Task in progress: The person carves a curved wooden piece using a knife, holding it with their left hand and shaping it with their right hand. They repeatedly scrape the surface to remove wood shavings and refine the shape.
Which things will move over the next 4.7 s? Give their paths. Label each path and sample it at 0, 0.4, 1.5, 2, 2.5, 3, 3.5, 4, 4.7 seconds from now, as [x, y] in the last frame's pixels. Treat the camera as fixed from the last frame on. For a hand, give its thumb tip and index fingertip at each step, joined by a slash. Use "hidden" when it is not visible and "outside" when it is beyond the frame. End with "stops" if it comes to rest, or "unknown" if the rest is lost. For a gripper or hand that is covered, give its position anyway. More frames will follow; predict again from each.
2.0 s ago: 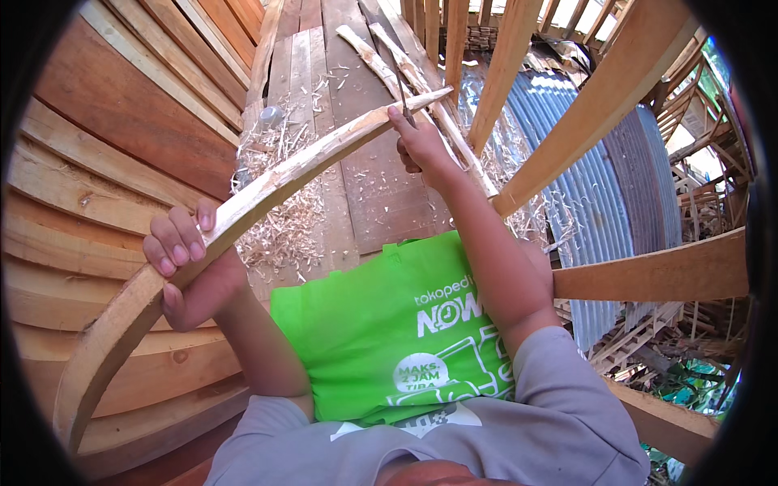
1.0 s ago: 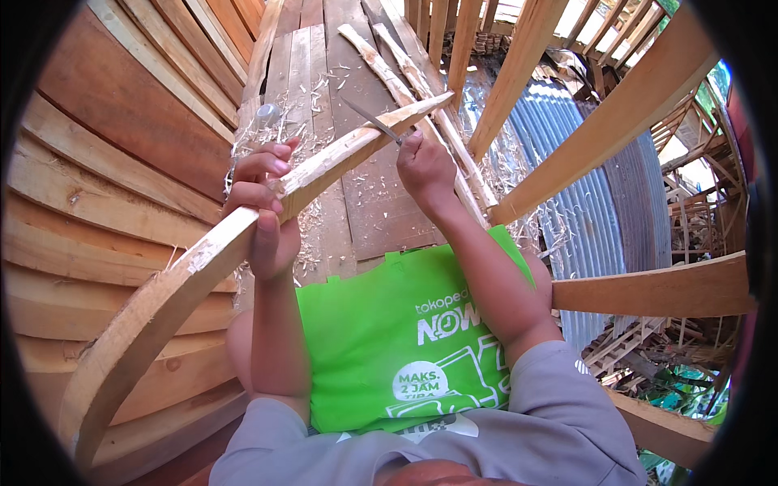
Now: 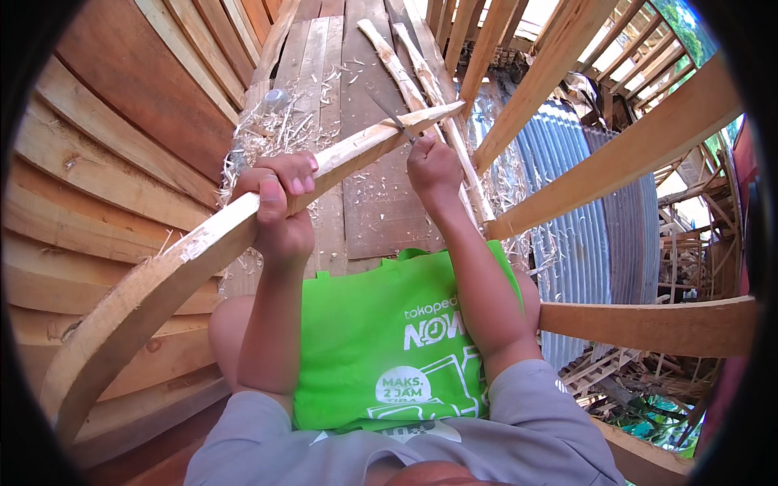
long curved wooden piece: [249, 221] [246, 218] [248, 217] [242, 218] [243, 221] [239, 219] [239, 223] [228, 219] [194, 244]
carving knife: [400, 125] [404, 122] [349, 145] [333, 151] [326, 153] [359, 136] [354, 138] [364, 125] [382, 134]
left hand: [269, 186]/[278, 195] [275, 188]/[282, 198] [262, 195]/[274, 202] [262, 189]/[272, 192] [262, 189]/[271, 190] [262, 187]/[270, 187] [262, 188]/[271, 190] [293, 190]/[273, 154] [216, 364]/[212, 346]
right hand: [423, 135]/[417, 161] [429, 135]/[420, 160] [388, 147]/[386, 180] [376, 148]/[377, 181] [368, 155]/[369, 190] [394, 144]/[389, 176] [389, 143]/[391, 174] [397, 130]/[396, 156] [401, 135]/[402, 161]

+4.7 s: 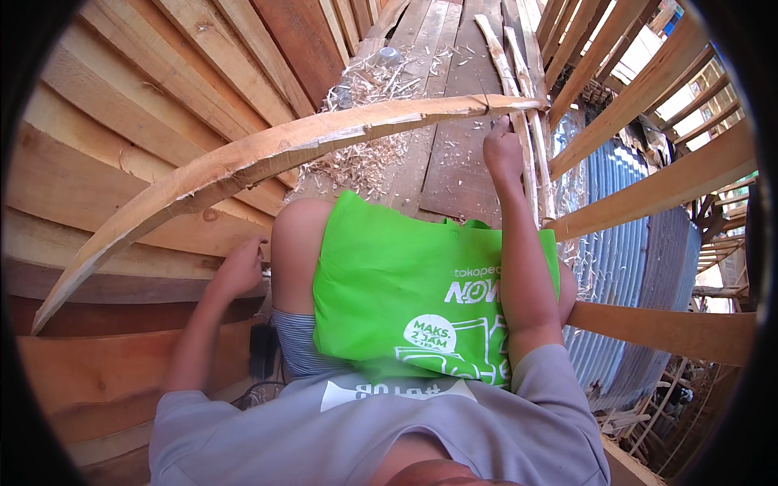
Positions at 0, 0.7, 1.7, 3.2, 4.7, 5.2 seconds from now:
long curved wooden piece: [286, 143] [254, 164] [241, 169] [243, 194] [233, 186] [229, 181]
carving knife: [489, 112] [443, 106] [460, 105] [475, 111] stops
left hand: [259, 258]/[262, 241] [277, 294]/[280, 263] [297, 296]/[286, 262] [311, 286]/[294, 252] [303, 307]/[284, 280] [304, 309]/[288, 283]
right hand: [505, 118]/[497, 142] [446, 119]/[451, 99] [455, 120]/[460, 99] [465, 120]/[470, 96] stops

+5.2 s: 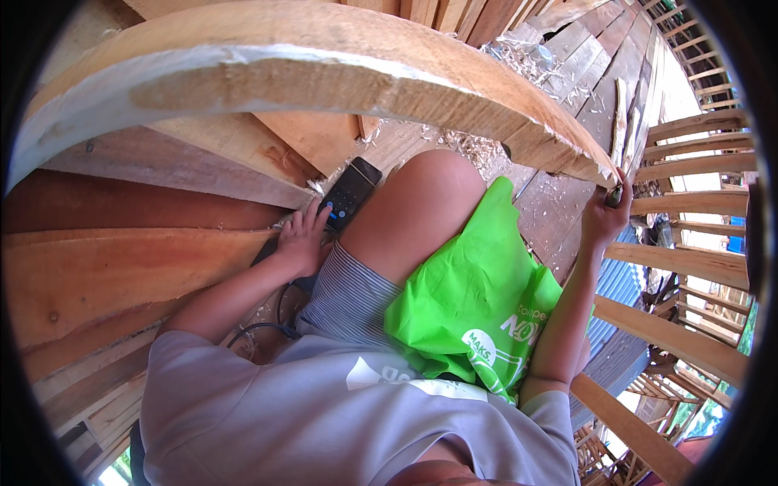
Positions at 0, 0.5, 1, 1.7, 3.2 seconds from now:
long curved wooden piece: [326, 61] [325, 58] [326, 58] [327, 57] [351, 83]
left hand: [330, 245]/[325, 207] [330, 245]/[336, 207] [330, 242]/[331, 202] [326, 250]/[324, 217] [329, 222]/[325, 192]

